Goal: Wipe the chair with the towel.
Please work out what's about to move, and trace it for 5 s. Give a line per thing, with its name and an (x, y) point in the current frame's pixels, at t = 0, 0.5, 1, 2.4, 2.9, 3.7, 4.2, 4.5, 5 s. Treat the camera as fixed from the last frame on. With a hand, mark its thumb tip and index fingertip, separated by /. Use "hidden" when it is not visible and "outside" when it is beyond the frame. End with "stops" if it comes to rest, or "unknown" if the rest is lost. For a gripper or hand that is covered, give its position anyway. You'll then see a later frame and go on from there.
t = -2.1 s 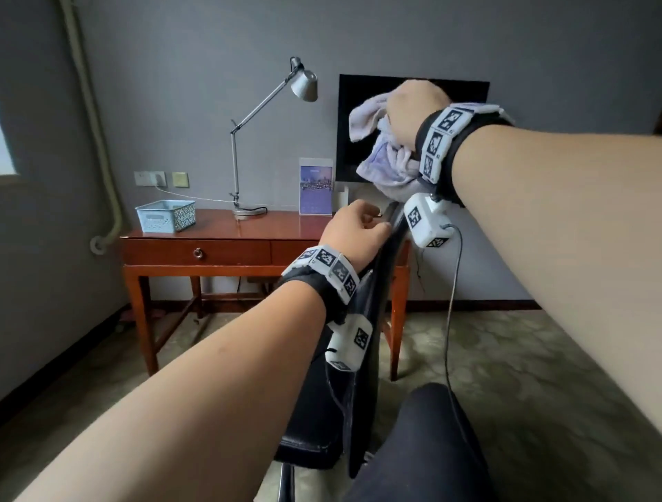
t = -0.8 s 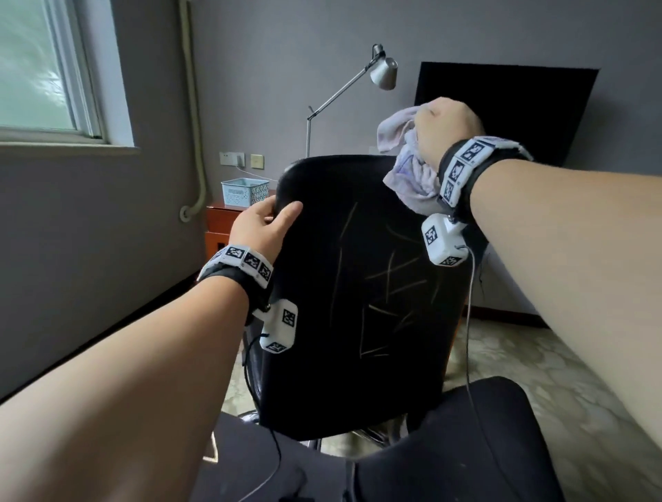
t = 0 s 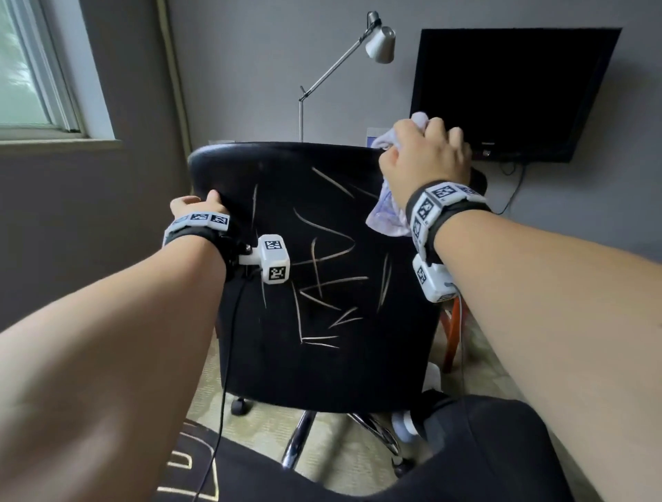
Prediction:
pale lavender towel: (393, 186) (346, 201) (283, 216) (249, 165) (283, 175) (348, 208) (343, 205) (339, 203) (334, 200)
black swivel office chair: (331, 282) (318, 263) (317, 270) (310, 262) (315, 267) (306, 264) stops
left hand: (209, 192)/(195, 199) (250, 200)/(246, 217) (295, 211)/(290, 206) (270, 163)/(269, 180) (310, 159)/(291, 175) (372, 208)/(354, 186) unknown
right hand: (403, 152)/(404, 145) (356, 174)/(361, 161) (304, 159)/(296, 167) (301, 138)/(289, 128) (322, 142)/(343, 165) (361, 159)/(357, 169) (359, 156)/(349, 163) (354, 157)/(348, 166) (336, 188)/(336, 160)

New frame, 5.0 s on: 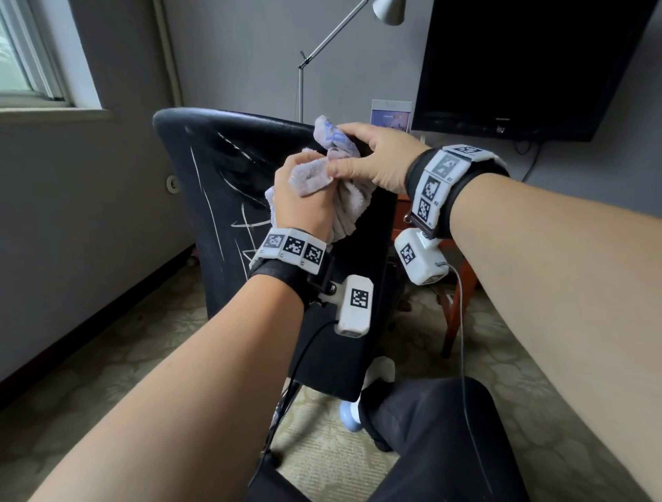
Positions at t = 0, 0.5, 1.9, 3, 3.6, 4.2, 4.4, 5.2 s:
pale lavender towel: (326, 181) (321, 187) (326, 172) (307, 209) (201, 163) (205, 136) (218, 138) (179, 144)
black swivel office chair: (295, 254) (290, 249) (284, 235) (289, 236) (281, 228) (282, 226) (281, 229) (265, 219)
left hand: (339, 156)/(325, 166) (363, 197)/(339, 160) (381, 174)/(364, 149) (350, 229)/(350, 214) (197, 149)/(176, 147) (205, 120)/(184, 117) (224, 126)/(207, 119) (172, 129)/(155, 131)
right hand: (327, 168)/(329, 135) (345, 144)/(335, 147) (356, 120)/(361, 145) (381, 146)/(370, 152) (263, 111)/(271, 124) (268, 115)/(270, 128) (268, 118)/(266, 132) (248, 110)/(255, 119)

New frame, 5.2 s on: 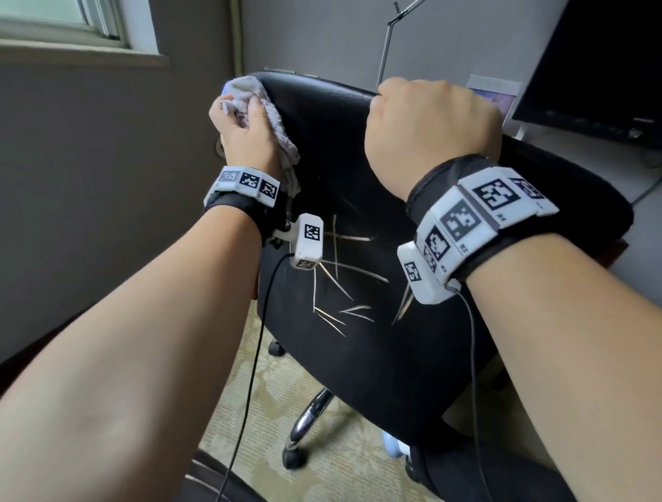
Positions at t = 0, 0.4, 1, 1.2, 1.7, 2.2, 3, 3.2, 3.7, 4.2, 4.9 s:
pale lavender towel: (259, 122) (316, 168) (285, 176) (305, 185) (405, 228) (510, 291) (485, 250) (489, 256) (526, 259) (474, 283) (474, 240)
black swivel office chair: (378, 259) (388, 266) (406, 261) (412, 264) (419, 266) (429, 258) (422, 254) (423, 250) stops
left hand: (254, 102)/(231, 100) (334, 160)/(315, 144) (294, 159)/(265, 151) (317, 168)/(286, 160) (433, 211)/(397, 194) (576, 334)/(594, 307) (519, 275)/(540, 257) (523, 277)/(539, 260) (539, 295)/(534, 254) (479, 318)/(476, 280) (460, 272)/(461, 230)
right hand: (394, 94)/(392, 107) (421, 97)/(421, 111) (446, 108)/(442, 99) (581, 71)/(561, 83) (627, 127)/(590, 172) (659, 145)/outside (655, 160)/(611, 184) (640, 210)/outside (565, 278)/(556, 274) (505, 299)/(501, 292) (537, 250)/(522, 245)

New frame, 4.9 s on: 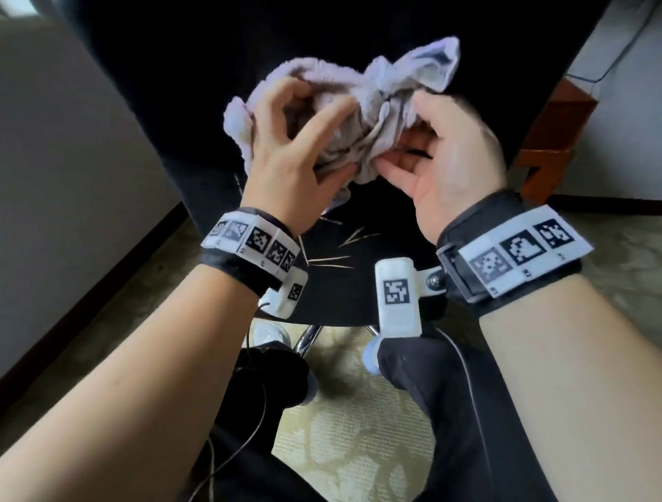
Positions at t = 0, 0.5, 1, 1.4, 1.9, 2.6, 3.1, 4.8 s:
pale lavender towel: (346, 116) (306, 170) (326, 267) (309, 179) (223, 140) (246, 186) (229, 203) (162, 158)
left hand: (349, 162)/(336, 110) (310, 208)/(298, 168) (320, 291)/(328, 263) (305, 218)/(308, 179) (234, 179)/(217, 140) (245, 222)/(241, 185) (246, 225)/(230, 205) (162, 149)/(147, 135)
right hand: (410, 103)/(398, 106) (325, 184)/(348, 162) (336, 282)/(346, 280) (328, 184)/(350, 164) (215, 123)/(227, 131) (259, 203)/(248, 159) (232, 227)/(221, 198) (219, 230)/(214, 182)

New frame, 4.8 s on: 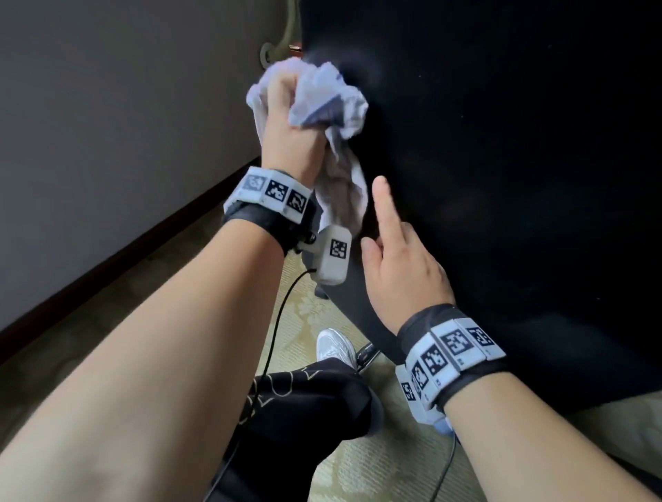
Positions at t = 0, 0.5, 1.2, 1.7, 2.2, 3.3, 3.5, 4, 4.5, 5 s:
pale lavender towel: (321, 124) (336, 250) (334, 209) (336, 263) (332, 278) (350, 317) (367, 323) (438, 265) outside (534, 303)
left hand: (324, 112)/(315, 88) (342, 251)/(338, 247) (364, 176)/(327, 173) (349, 263)/(337, 261) (349, 272)/(332, 271) (344, 300)/(343, 308) (359, 309)/(352, 319) (428, 249)/(424, 262) outside (546, 289)/(542, 293)
right hand: (366, 240)/(385, 178) (386, 241)/(399, 182) (394, 250)/(402, 190) (393, 262)/(395, 198) (399, 268)/(390, 211) (358, 330)/(359, 348) (366, 338)/(369, 360) (438, 312)/(447, 293) outside (598, 315)/(557, 308)

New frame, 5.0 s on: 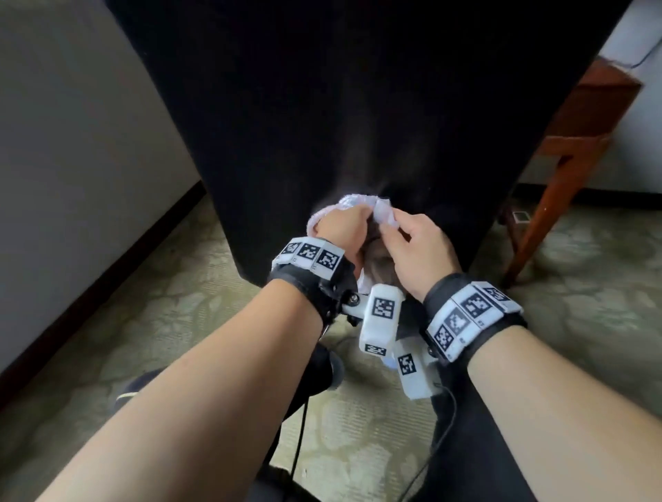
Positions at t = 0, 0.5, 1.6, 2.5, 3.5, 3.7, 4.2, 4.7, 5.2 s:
pale lavender towel: (364, 219) (366, 264) (388, 279) (462, 251) (444, 249) (426, 254) (386, 246) (376, 222) (383, 258)
black swivel office chair: (357, 119) (357, 119) (357, 119) (357, 119) (357, 119) (357, 119) (357, 119) (357, 119) (334, 160)
left hand: (376, 210)/(375, 214) (369, 248)/(370, 256) (384, 261)/(392, 271) (454, 250)/(458, 255) (420, 246)/(430, 260) (399, 245)/(409, 254) (380, 223)/(353, 235) (347, 178)/(314, 195) (412, 248)/(373, 234)
right hand: (386, 210)/(374, 217) (380, 255)/(372, 264) (389, 267)/(390, 287) (479, 244)/(486, 238) (446, 243)/(462, 235) (429, 243)/(449, 234) (402, 254)/(405, 236) (485, 180)/(513, 185) (447, 227)/(438, 250)

